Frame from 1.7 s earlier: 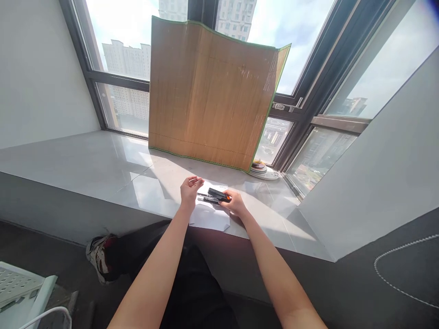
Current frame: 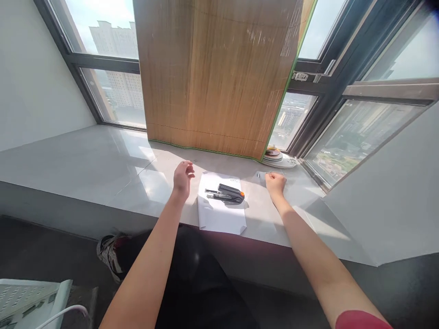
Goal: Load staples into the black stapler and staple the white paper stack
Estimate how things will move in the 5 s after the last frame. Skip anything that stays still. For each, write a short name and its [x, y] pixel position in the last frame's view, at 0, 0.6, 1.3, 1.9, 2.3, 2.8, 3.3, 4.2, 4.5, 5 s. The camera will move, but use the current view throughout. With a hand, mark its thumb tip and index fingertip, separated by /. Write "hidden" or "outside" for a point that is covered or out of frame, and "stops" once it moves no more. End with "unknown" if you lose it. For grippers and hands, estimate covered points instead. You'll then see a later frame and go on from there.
left hand: [188, 164]/[191, 167] [195, 166]/[198, 165] [204, 170]/[209, 169] [213, 188]/[216, 189] [212, 190]/[214, 191] [211, 190]/[213, 191] [208, 191]/[210, 191] [220, 196]/[218, 185] [207, 188]/[211, 187] [203, 191]/[204, 189]
right hand: [268, 176]/[274, 181] [258, 175]/[265, 180] [244, 189]/[246, 193] [245, 184]/[245, 192] [231, 192]/[232, 189] [231, 193]/[231, 190] [230, 196]/[230, 190] [226, 198]/[227, 190] stops

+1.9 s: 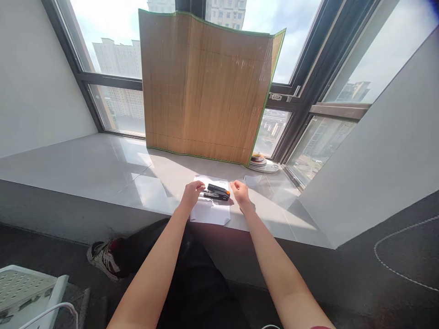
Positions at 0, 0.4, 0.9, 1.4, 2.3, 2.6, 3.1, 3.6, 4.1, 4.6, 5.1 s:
black stapler: [217, 193] [216, 192] [216, 192] [216, 192] [216, 192] [215, 192] [215, 193] [218, 193] [243, 187] [241, 187] [240, 189]
left hand: [204, 187]/[206, 188] [203, 190]/[205, 191] [202, 190]/[204, 191] [200, 190]/[202, 191] [209, 194]/[208, 185] [199, 188]/[202, 188] [196, 191]/[197, 189] [197, 190]/[198, 188] [192, 193]/[198, 189] [190, 190]/[197, 185] [193, 192]/[200, 187]
right hand: [231, 184]/[232, 191] [219, 190]/[220, 189] [218, 191]/[219, 189] [218, 194]/[218, 190] [215, 196]/[216, 190] [214, 197]/[213, 189] [216, 197]/[215, 191] [218, 198]/[218, 192] [244, 189]/[246, 186] [244, 190]/[241, 183] [242, 190]/[238, 185]

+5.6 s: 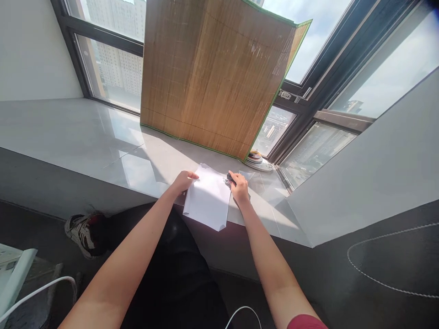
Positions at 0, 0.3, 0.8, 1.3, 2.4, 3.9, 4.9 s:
black stapler: [231, 179] [231, 179] [228, 179] [227, 179] [227, 179] [232, 176] [214, 180]
left hand: [192, 182]/[197, 179] [196, 184]/[196, 183] [200, 186]/[201, 184] [199, 186]/[200, 184] [200, 186]/[201, 183] [201, 184]/[200, 183] [183, 179]/[184, 180]
right hand: [232, 181]/[228, 172] [231, 181]/[227, 172] [229, 180]/[224, 171] [229, 180]/[224, 172] [229, 180]/[223, 173] [235, 177]/[235, 175] [245, 183]/[249, 191]

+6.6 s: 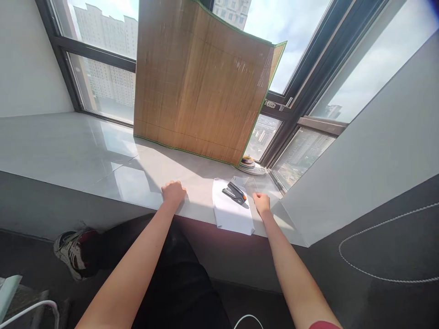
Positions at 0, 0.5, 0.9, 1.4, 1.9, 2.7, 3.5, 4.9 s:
black stapler: [235, 193] [235, 193] [236, 194] [202, 186] [171, 178] [170, 178] [170, 178] [207, 186]
white paper stack: [233, 207] [233, 207] [233, 208] [195, 198] [163, 193] [161, 191] [164, 192] [204, 202]
left hand: [180, 188]/[180, 190] [196, 185]/[196, 190] [214, 204]/[212, 209] [224, 211]/[221, 215] [209, 198]/[207, 205] [201, 194]/[201, 200] [199, 198]/[185, 189] [193, 187]/[195, 183]
right hand: [253, 194]/[256, 200] [248, 192]/[248, 198] [231, 182]/[232, 180] [197, 176]/[199, 173] [172, 167]/[176, 162] [241, 188]/[249, 194] [242, 189]/[248, 194] [215, 182]/[215, 182]

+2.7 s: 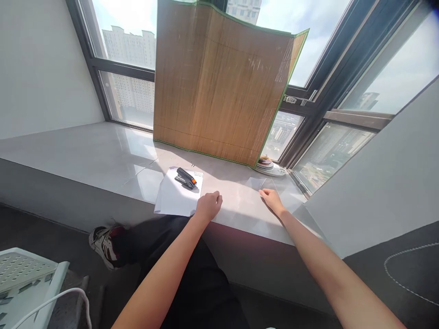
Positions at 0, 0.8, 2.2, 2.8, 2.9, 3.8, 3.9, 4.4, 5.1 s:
black stapler: [186, 179] [186, 179] [223, 187] [222, 187] [222, 186] [224, 187] [223, 187] [221, 187] [219, 183]
white paper stack: [179, 192] [182, 192] [220, 203] stops
left hand: [218, 195]/[217, 200] [215, 198]/[202, 190] [209, 188]/[211, 183] [213, 193]/[210, 187] [212, 192]/[211, 188] [199, 176]/[201, 175] [197, 176]/[199, 175] [191, 173]/[201, 173] [195, 177]/[203, 173]
right hand: [259, 188]/[268, 195] [259, 190]/[267, 195] [231, 183]/[231, 183] [229, 190]/[226, 180] [235, 186]/[230, 183] [239, 185]/[238, 191] [240, 185]/[237, 189] [225, 191]/[223, 183] [228, 189]/[220, 188]

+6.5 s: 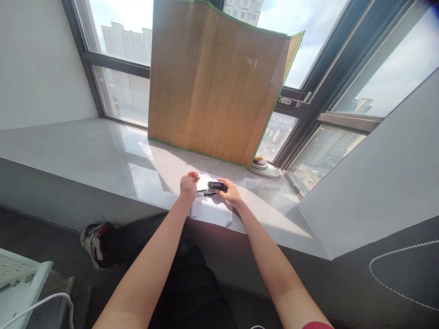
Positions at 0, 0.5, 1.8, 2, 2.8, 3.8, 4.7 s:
strip of staples: [187, 164] [187, 164] hidden hidden [185, 162] [206, 191] [207, 189]
left hand: [196, 178]/[193, 173] [218, 179]/[215, 177] [192, 166]/[193, 166] [192, 165]/[194, 162] [189, 164]/[188, 159] [208, 192]/[206, 191] [205, 190]/[206, 191]
right hand: [217, 190]/[216, 181] [217, 188]/[217, 181] [249, 183]/[249, 180] [249, 183]/[251, 179] [248, 184]/[248, 178] [220, 191]/[217, 182] [228, 189]/[225, 182]

